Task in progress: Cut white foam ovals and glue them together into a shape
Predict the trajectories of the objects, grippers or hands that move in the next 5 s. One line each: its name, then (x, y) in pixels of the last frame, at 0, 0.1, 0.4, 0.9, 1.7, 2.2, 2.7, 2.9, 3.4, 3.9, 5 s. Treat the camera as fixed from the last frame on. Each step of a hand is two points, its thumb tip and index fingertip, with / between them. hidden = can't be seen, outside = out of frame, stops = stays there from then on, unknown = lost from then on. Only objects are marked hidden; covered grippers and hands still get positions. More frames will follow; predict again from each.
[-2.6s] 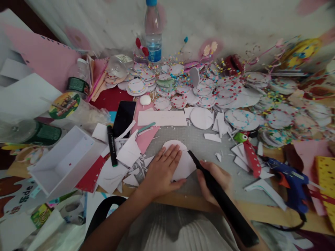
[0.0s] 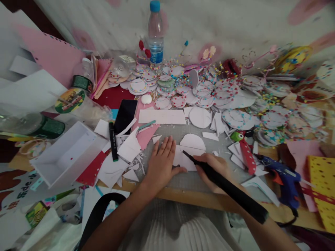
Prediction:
black utility knife: (220, 181) (217, 183) (223, 188) (223, 186) (229, 193) (223, 188) (217, 200) (222, 195) (218, 203) (215, 190) (218, 190)
white foam oval with a seam: (193, 149) (192, 148) (193, 149) (192, 148) (193, 154) (192, 154) (192, 155) (191, 155) (189, 155) (190, 151) (187, 153)
notched white foam sheet: (177, 159) (177, 159) (177, 159) (176, 157) (175, 158) (173, 154) (173, 154) (173, 153) (171, 151) (175, 141) (174, 139)
left hand: (187, 168)/(176, 142) (188, 168)/(175, 142) (187, 169)/(176, 142) (183, 169)/(178, 142) (171, 165)/(178, 146) (167, 156)/(175, 142) (167, 157)/(175, 143) (166, 154)/(175, 141) (165, 151)/(177, 141) (177, 171)/(177, 138) (173, 168)/(175, 140)
right hand: (199, 166)/(193, 161) (198, 168)/(192, 164) (202, 173)/(194, 169) (202, 171)/(194, 170) (205, 178)/(195, 177) (200, 175)/(193, 171) (199, 182)/(191, 178) (199, 179)/(190, 177) (198, 185)/(190, 182) (194, 175)/(188, 171) (197, 177)/(188, 175)

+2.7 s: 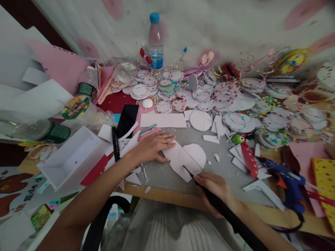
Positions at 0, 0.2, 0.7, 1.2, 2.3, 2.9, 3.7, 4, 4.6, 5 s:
black utility knife: (217, 204) (222, 198) (218, 207) (214, 193) (218, 193) (237, 188) (223, 175) (229, 173) stops
white foam oval with a seam: (193, 158) (192, 158) (190, 158) (190, 154) (188, 156) (187, 156) (190, 159) (198, 182) (194, 205) (195, 207)
notched white foam sheet: (174, 157) (174, 156) (173, 154) (176, 145) (175, 143) (176, 141) (175, 143) (184, 154) (182, 171) (182, 172)
left hand: (168, 160)/(176, 146) (167, 157)/(176, 145) (166, 154)/(177, 144) (178, 174)/(178, 142) (175, 171)/(176, 143) (173, 171)/(175, 143) (161, 167)/(172, 158) (162, 192)/(163, 162) (179, 170)/(178, 177) (179, 170)/(177, 180)
right hand: (201, 186)/(192, 182) (200, 183)/(191, 180) (200, 188)/(191, 186) (195, 178)/(189, 174) (198, 180)/(189, 178) (212, 175)/(203, 173) (222, 155)/(215, 145) (192, 178)/(186, 173) (184, 197)/(178, 191) (187, 198)/(182, 193)

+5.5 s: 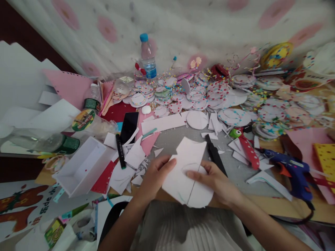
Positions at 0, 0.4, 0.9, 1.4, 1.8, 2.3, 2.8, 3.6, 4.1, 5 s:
black utility knife: (216, 159) (216, 159) (216, 159) (216, 159) (216, 159) (216, 159) (220, 162) (247, 166) (232, 169) (219, 167)
white foam oval with a seam: (195, 184) (198, 180) (197, 183) (183, 178) (181, 168) (167, 158) (165, 160) (191, 146) (188, 150) (187, 147)
notched white foam sheet: (184, 158) (184, 153) (183, 155) (180, 149) (184, 144) (175, 141) (175, 153) (194, 150) hidden hidden
left hand: (176, 160)/(176, 170) (184, 177)/(179, 191) (184, 187)/(181, 199) (169, 172)/(168, 181) (175, 167)/(174, 171) (157, 156)/(145, 170) (160, 159)/(148, 167) (190, 141)/(185, 146) (190, 151)/(184, 155) (185, 147)/(180, 151)
right hand: (189, 173)/(184, 168) (192, 168)/(187, 166) (191, 175)/(183, 173) (197, 170)/(191, 168) (194, 166)/(193, 169) (198, 169)/(194, 171) (217, 163)/(216, 152) (220, 169)/(215, 162) (209, 176)/(203, 164) (205, 175)/(198, 168)

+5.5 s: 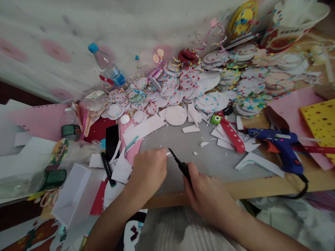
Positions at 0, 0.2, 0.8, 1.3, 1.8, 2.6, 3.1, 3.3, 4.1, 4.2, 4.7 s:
black utility knife: (186, 172) (185, 170) (186, 169) (205, 169) (192, 163) (187, 169) (187, 169) (187, 169) (203, 157) (201, 160) (184, 193)
white foam oval with a seam: (169, 154) (168, 153) (168, 151) (140, 160) (145, 187) (149, 196) (151, 193) (150, 190) (152, 157) stops
notched white foam sheet: hidden hidden hidden (151, 178) (164, 195) (163, 217) (166, 218) (165, 216) (145, 180) (142, 180) (142, 180)
left hand: (163, 155)/(162, 161) (163, 154)/(163, 160) (164, 153)/(163, 157) (149, 158)/(147, 158) (142, 176)/(144, 171) (141, 178)/(145, 184) (145, 173)/(149, 181) (143, 170)/(148, 176) (138, 180)/(142, 173) (136, 177)/(139, 173) (147, 177)/(146, 173)
right hand: (187, 177)/(185, 176) (187, 177)/(185, 175) (187, 174)/(185, 173) (197, 171)/(194, 159) (184, 162)/(186, 151) (156, 182)/(163, 184) (157, 176)/(167, 181) (158, 173)/(168, 178) (199, 156)/(200, 146) (200, 158)/(199, 150) (181, 198)/(176, 180)

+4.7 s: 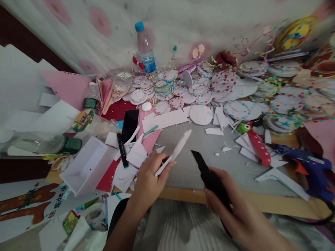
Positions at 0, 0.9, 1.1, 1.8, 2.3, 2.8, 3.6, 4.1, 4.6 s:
black utility knife: (214, 186) (201, 177) (200, 176) (194, 174) (189, 172) (220, 155) (222, 164) stops
white foam oval with a seam: (181, 145) (187, 146) (188, 146) (184, 144) (178, 142) (184, 152) (197, 173) (194, 168) (200, 202)
notched white foam sheet: (166, 165) (172, 170) (173, 171) (170, 167) (162, 164) (166, 173) (175, 193) (171, 174) (171, 179)
left hand: (172, 163)/(171, 159) (176, 165)/(175, 168) (178, 168)/(176, 172) (175, 162)/(175, 167) (166, 155)/(168, 160) unknown
right hand: (208, 190)/(204, 173) (198, 182)/(192, 173) (198, 181)/(192, 175) (194, 180)/(190, 179) (192, 182)/(185, 179) (220, 159)/(222, 151) (194, 178)/(189, 171) (191, 169)/(186, 162) (204, 195)/(192, 189)

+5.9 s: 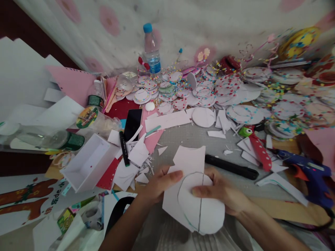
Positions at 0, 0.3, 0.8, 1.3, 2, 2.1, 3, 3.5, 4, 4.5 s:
white foam oval with a seam: (201, 203) (200, 203) (197, 194) (199, 187) (198, 181) (199, 183) (202, 197) (200, 208) (198, 190) (206, 176)
notched white foam sheet: (183, 167) (182, 169) (181, 164) (184, 156) (183, 154) (183, 154) (188, 160) (180, 169) (158, 161) (80, 164)
left hand: (183, 173)/(185, 181) (180, 173)/(185, 179) (178, 161)/(187, 171) (178, 183)/(180, 195) (183, 187)/(180, 193) (185, 191)/(181, 197) (175, 178)/(181, 191) (181, 175)/(183, 181) (159, 156)/(164, 165) (79, 155)/(81, 154)
right hand: (194, 193)/(186, 188) (193, 194)/(186, 189) (189, 182)/(183, 180) (193, 175)/(185, 173) (192, 167)/(188, 165) (193, 169)/(188, 165) (198, 186)/(192, 185) (190, 199)/(182, 193) (189, 180)/(187, 180) (203, 160)/(200, 164)

